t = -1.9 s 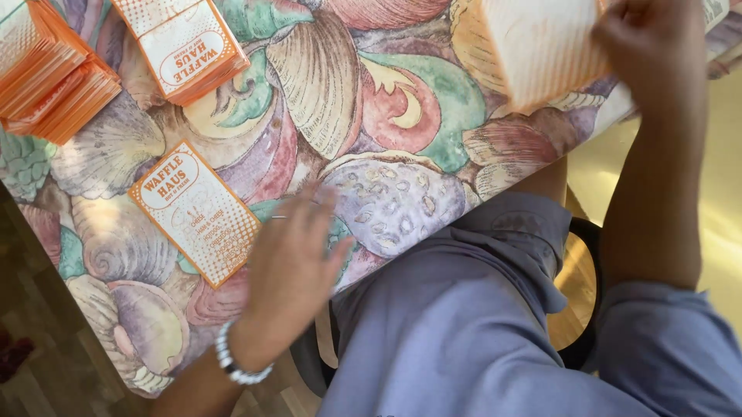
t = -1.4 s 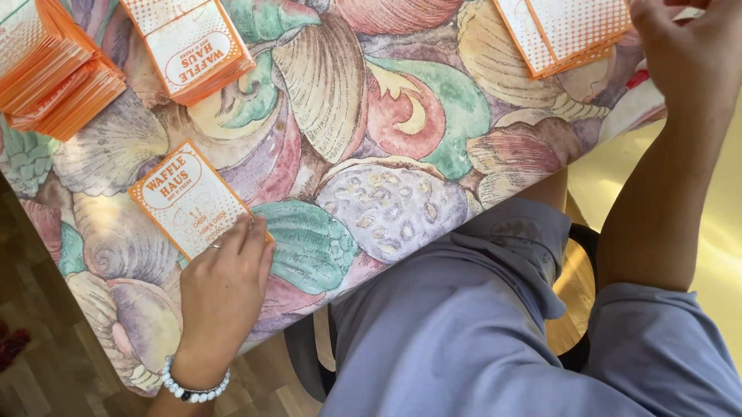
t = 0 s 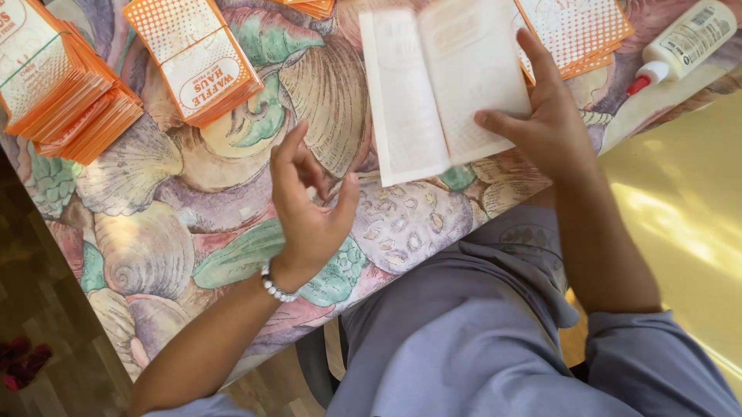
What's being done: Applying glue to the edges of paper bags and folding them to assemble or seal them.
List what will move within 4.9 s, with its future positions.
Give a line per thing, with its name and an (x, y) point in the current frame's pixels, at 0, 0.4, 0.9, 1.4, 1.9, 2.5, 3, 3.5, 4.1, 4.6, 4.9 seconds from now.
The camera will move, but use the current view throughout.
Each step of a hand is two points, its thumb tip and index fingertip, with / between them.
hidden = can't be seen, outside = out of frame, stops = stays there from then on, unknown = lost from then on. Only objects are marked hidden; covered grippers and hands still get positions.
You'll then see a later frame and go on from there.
orange and white Waffle Haus paper bag: (446, 90) (433, 106) (433, 105) (439, 103) (437, 108) (429, 111) stops
white glue bottle with red tip: (689, 39) (689, 39) (689, 51) (644, 106) (462, 158) (468, 162) (455, 179) (462, 178) (507, 156) (520, 149) (489, 169)
left hand: (350, 165)/(310, 124) (424, 143)/(434, 100) (421, 173)/(438, 124) (440, 162)/(457, 116) (426, 184)/(458, 142) (418, 191)/(457, 150) stops
right hand: (478, 118)/(519, 31) (498, 113)/(521, 30) (686, 25)/(687, 40) (693, 74)/(691, 60) (451, 172)/(488, 144) (455, 178)/(490, 172) (451, 188)/(495, 179) (461, 184)/(523, 172) (504, 156)/(565, 157) (520, 139)/(567, 136) (494, 163)/(548, 164)

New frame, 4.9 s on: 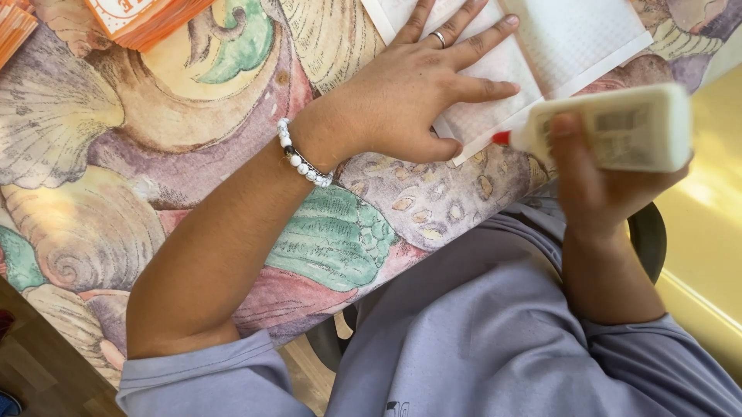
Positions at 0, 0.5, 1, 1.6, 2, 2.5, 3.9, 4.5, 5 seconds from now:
orange and white Waffle Haus paper bag: (510, 41) (512, 42) (512, 39) (435, 52) (478, 44) (483, 35) (471, 51) stops
white glue bottle with red tip: (603, 131) (667, 97) (674, 97) outside outside (620, 135) (587, 144) (615, 133) (619, 134)
left hand: (457, 148)/(518, 90) (453, 149)/(520, 90) (459, 149)/(520, 87) (417, 130)/(472, 106) (507, 128)/(529, 64) (475, 157)/(506, 99) (462, 153)/(495, 105) stops
right hand: (569, 112)/(664, 119) (638, 80)/(695, 81) (636, 82)/(712, 88) outside outside (541, 137)/(579, 125) (557, 134)/(625, 124) (594, 115)/(683, 107) (591, 114)/(658, 107)

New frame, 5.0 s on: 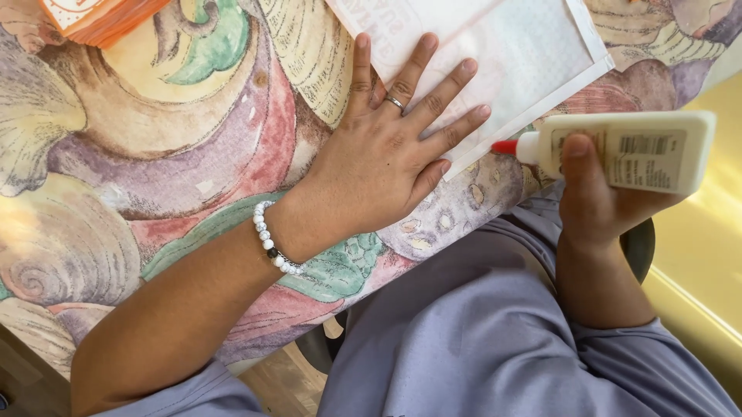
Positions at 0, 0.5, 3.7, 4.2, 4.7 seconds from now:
orange and white Waffle Haus paper bag: (470, 49) (468, 45) (494, 40) outside (498, 18)
white glue bottle with red tip: (620, 151) (668, 127) outside stops
left hand: (455, 161)/(493, 110) (455, 164)/(495, 110) (448, 85)/outside (443, 60)/outside (396, 9)/outside
right hand: (590, 121)/(660, 116) (630, 105)/(723, 103) unknown

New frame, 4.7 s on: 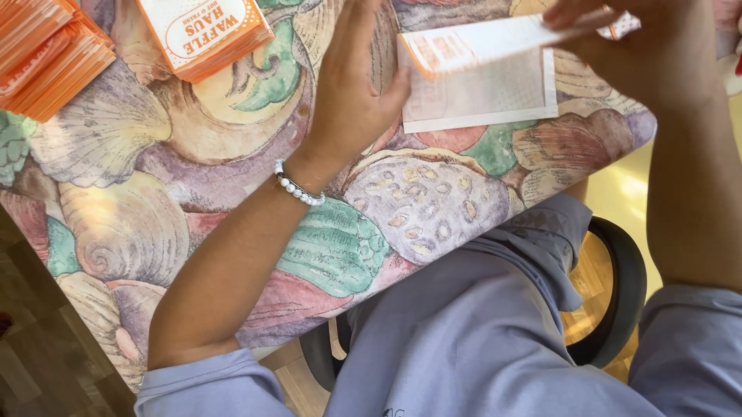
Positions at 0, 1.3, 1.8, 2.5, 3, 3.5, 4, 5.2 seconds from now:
orange and white Waffle Haus paper bag: (481, 64) (487, 78) (649, 83) (606, 140) (592, 144) (599, 122) (561, 164) (588, 112)
left hand: (407, 56)/outside (454, 61)/(457, 30) (548, 119)/(526, 99) (577, 130)/(585, 107) (572, 121)/(581, 107) (565, 113)/(572, 102) (581, 143)/(576, 91) (511, 58)/(502, 54)
right hand: (537, 42)/(557, 32) (638, 108)/(645, 77) (674, 79)/outside (644, 120)/outside (654, 115)/outside (651, 100)/(650, 91) (587, 164)/(722, 24) (683, 82)/outside

